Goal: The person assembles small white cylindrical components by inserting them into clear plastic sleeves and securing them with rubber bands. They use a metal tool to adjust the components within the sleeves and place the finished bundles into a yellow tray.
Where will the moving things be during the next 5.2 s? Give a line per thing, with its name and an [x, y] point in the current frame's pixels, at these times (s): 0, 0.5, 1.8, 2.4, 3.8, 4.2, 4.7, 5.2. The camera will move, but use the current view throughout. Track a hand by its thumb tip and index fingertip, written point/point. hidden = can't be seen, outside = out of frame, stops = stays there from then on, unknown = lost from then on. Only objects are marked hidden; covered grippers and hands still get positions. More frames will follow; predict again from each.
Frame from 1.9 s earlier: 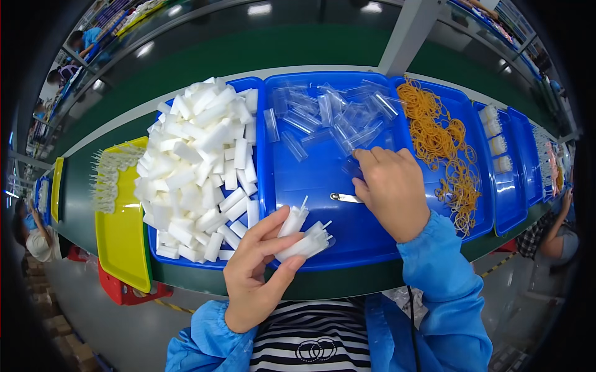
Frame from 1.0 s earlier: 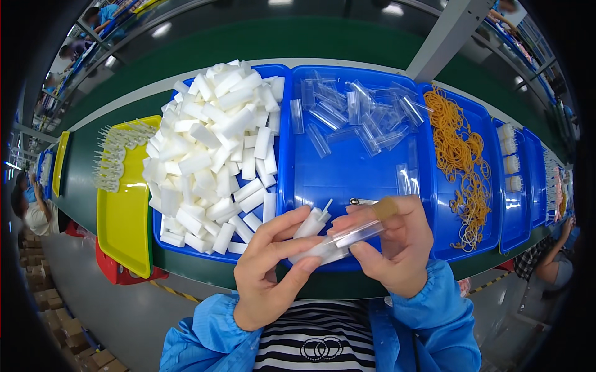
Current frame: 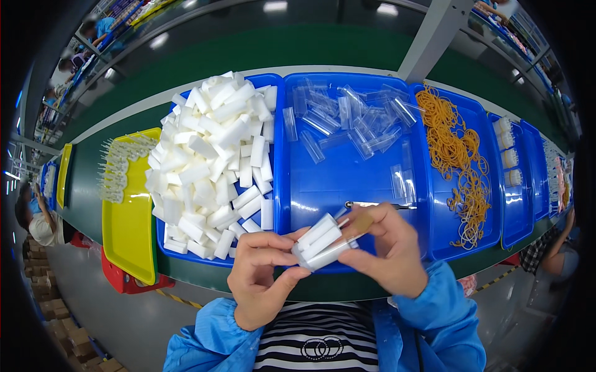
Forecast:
bundle of white foam pieces in clear sleeves: [322, 244] [311, 249] [309, 242] [310, 242] [316, 243] [305, 238] [306, 241] [315, 245]
clear plastic sleeve: [398, 182] [398, 182] [398, 182] [398, 182] [401, 192] [375, 213] [355, 250] [377, 216]
left hand: [306, 271]/[290, 258] [305, 274]/[308, 245] [304, 256]/[305, 237] [312, 258]/[312, 239] [310, 269]/[302, 243] [303, 261]/[296, 232] [309, 265]/[304, 241] [310, 260]/[310, 240]
right hand: [339, 258]/[351, 227] [336, 274]/[334, 246] [340, 253]/[348, 229] [342, 243]/[344, 219] [395, 200]/[399, 169] [376, 212]/[369, 196] [333, 260]/[333, 236] [364, 215]/[372, 190]

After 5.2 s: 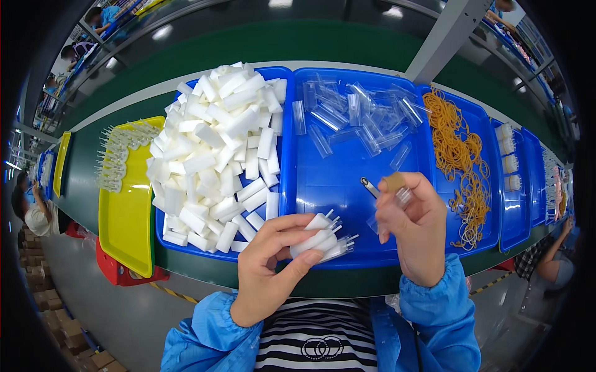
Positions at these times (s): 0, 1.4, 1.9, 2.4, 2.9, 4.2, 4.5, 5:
bundle of white foam pieces in clear sleeves: [321, 240] [330, 236] [324, 218] [337, 228] [334, 233] [334, 233] [331, 235] [327, 231]
clear plastic sleeve: [389, 210] [369, 229] [344, 211] hidden hidden hidden hidden hidden
clear plastic sleeve: hidden hidden hidden hidden hidden [378, 208] [371, 219] [366, 224]
left hand: [316, 254]/[317, 234] [329, 252]/[333, 235] [325, 242]/[323, 210] [329, 253]/[314, 205] [328, 254]/[315, 214] [328, 261]/[329, 232] [326, 259]/[326, 232] [329, 250]/[328, 227]
right hand: [373, 210]/[380, 187] [343, 233]/[365, 219] [330, 252]/[358, 185] [333, 247]/[349, 198] [333, 262]/[352, 210] [368, 222]/[382, 175] [357, 233]/[376, 200] [351, 235]/[369, 208]

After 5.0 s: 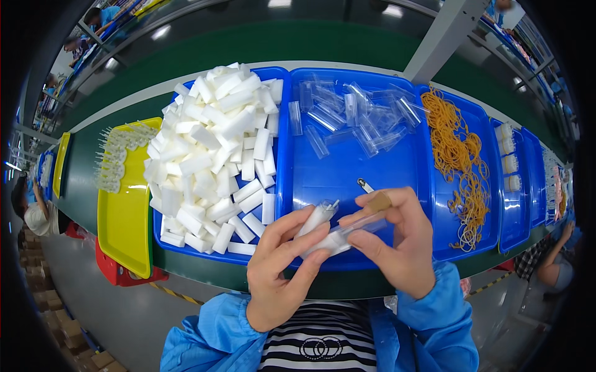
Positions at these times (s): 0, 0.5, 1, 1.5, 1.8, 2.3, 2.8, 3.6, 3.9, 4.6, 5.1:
bundle of white foam pieces in clear sleeves: [323, 232] [327, 220] [327, 239] [325, 243] [327, 251] [332, 257] [331, 256] [331, 255] [301, 248] stops
metal tweezers: [372, 192] [372, 192] [372, 192] [381, 203] [422, 185] [388, 207] [391, 210] [392, 210] [354, 188] [363, 210] [363, 210]
clear plastic sleeve: [363, 226] [340, 196] hidden hidden hidden hidden hidden hidden hidden hidden hidden
left hand: [326, 252]/[325, 229] [326, 255]/[321, 207] [313, 241]/[315, 206] [341, 256]/[336, 221] [346, 267]/[339, 230] [355, 275]/[341, 240] [357, 272]/[342, 242] [350, 273]/[337, 241] [334, 277]/[325, 235] [332, 270]/[321, 250] [341, 249]/[328, 238]
right hand: [347, 238]/[366, 209] [326, 252]/[352, 178] [325, 270]/[335, 208] [387, 220]/[392, 199] [413, 197]/[418, 177] [371, 224]/[385, 200] [374, 221]/[389, 196] [363, 226]/[382, 204] [367, 209]/[369, 195] [478, 192]/[478, 190] [368, 253]/[371, 242]

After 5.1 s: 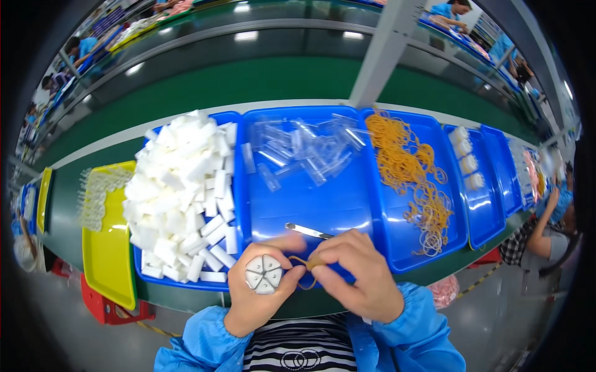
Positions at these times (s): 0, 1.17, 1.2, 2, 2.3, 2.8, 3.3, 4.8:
bundle of white foam pieces in clear sleeves: [264, 274] [270, 288] [278, 288] [260, 293] [301, 287] [288, 277] [292, 270] [318, 286]
orange rubber band: [304, 271] [298, 284] [289, 300] [301, 289] [290, 288] [287, 271] [292, 270] [317, 292]
left hand: [299, 270]/[284, 262] [304, 298]/[265, 246] [306, 294]/[264, 235] [304, 307]/[247, 236] [298, 281]/[279, 231] [298, 314]/[272, 242] [294, 302]/[270, 237] [313, 303]/[306, 254]
right hand: [321, 271]/[321, 260] [289, 313]/[284, 240] [284, 323]/[278, 253] [291, 329]/[276, 251] [284, 299]/[284, 260] [304, 300]/[297, 250] [309, 293]/[297, 246] [329, 306]/[322, 257]

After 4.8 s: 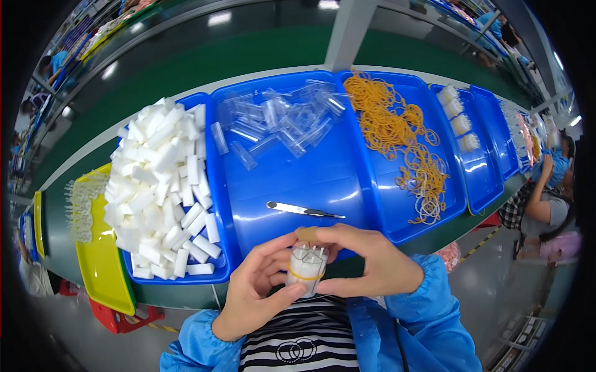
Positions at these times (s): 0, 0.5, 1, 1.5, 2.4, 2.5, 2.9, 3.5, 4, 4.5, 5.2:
bundle of white foam pieces in clear sleeves: [306, 268] [272, 261] [276, 267] [280, 269] [276, 273] [275, 269] [261, 260] [489, 169] [470, 178] stops
metal tweezers: [304, 211] [306, 199] [323, 213] [323, 219] [326, 219] [342, 221] [298, 197] stops
orange rubber band: [305, 275] [268, 268] [269, 272] [272, 273] [272, 276] [268, 272] [261, 275] hidden hidden hidden hidden
left hand: [304, 287]/[290, 234] [283, 277]/[271, 236] [293, 282]/[280, 239] [295, 282]/[282, 239] [294, 286]/[280, 242] [293, 286]/[280, 243] [276, 281]/[249, 226] [273, 266]/[258, 224] [267, 275]/[249, 242] [293, 294]/[282, 254] [101, 235]/[99, 232]
right hand: [320, 290]/[306, 236] [318, 215]/[319, 196] [297, 243]/[300, 219] [293, 258]/[293, 238] [294, 257]/[291, 241] [295, 249]/[295, 231] [316, 216]/[315, 188] [487, 167]/[500, 162] [357, 120]/[362, 77] [275, 182]/[268, 147] [213, 231]/[212, 231]

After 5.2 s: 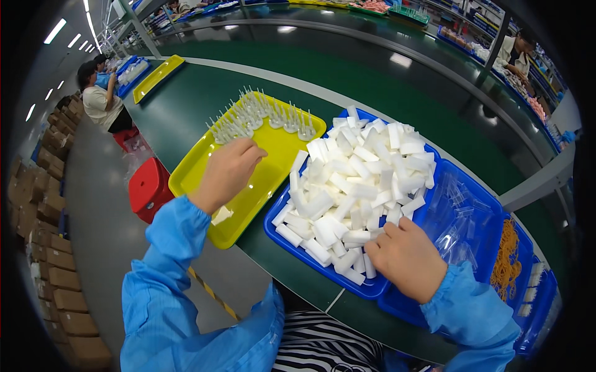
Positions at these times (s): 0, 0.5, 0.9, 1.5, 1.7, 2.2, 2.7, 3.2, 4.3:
white plastic pronged holder: hidden [241, 136] [248, 149] [394, 290] [392, 293] [336, 261] [340, 264] [385, 295] [348, 265]
white foam piece: hidden hidden [377, 234] [451, 258] [450, 267] [476, 145] stops
white foam piece: hidden hidden hidden hidden hidden [387, 238] [383, 238] [421, 267] [359, 267]
left hand: [259, 161]/[260, 157] [253, 153]/[256, 144] [248, 166]/[245, 154] [378, 311]/[387, 302] [375, 311]/[387, 304] [333, 283]/[335, 276] [335, 286]/[340, 284] [365, 310]/[384, 305] [342, 285]/[342, 279]
right hand: [385, 256]/[384, 255] [392, 254]/[390, 252] [387, 252]/[382, 245] [440, 260]/[438, 240] [436, 268]/[432, 254] [431, 231]/[435, 218] [385, 256]/[385, 243] [429, 260]/[432, 250] [370, 259]/[370, 250]

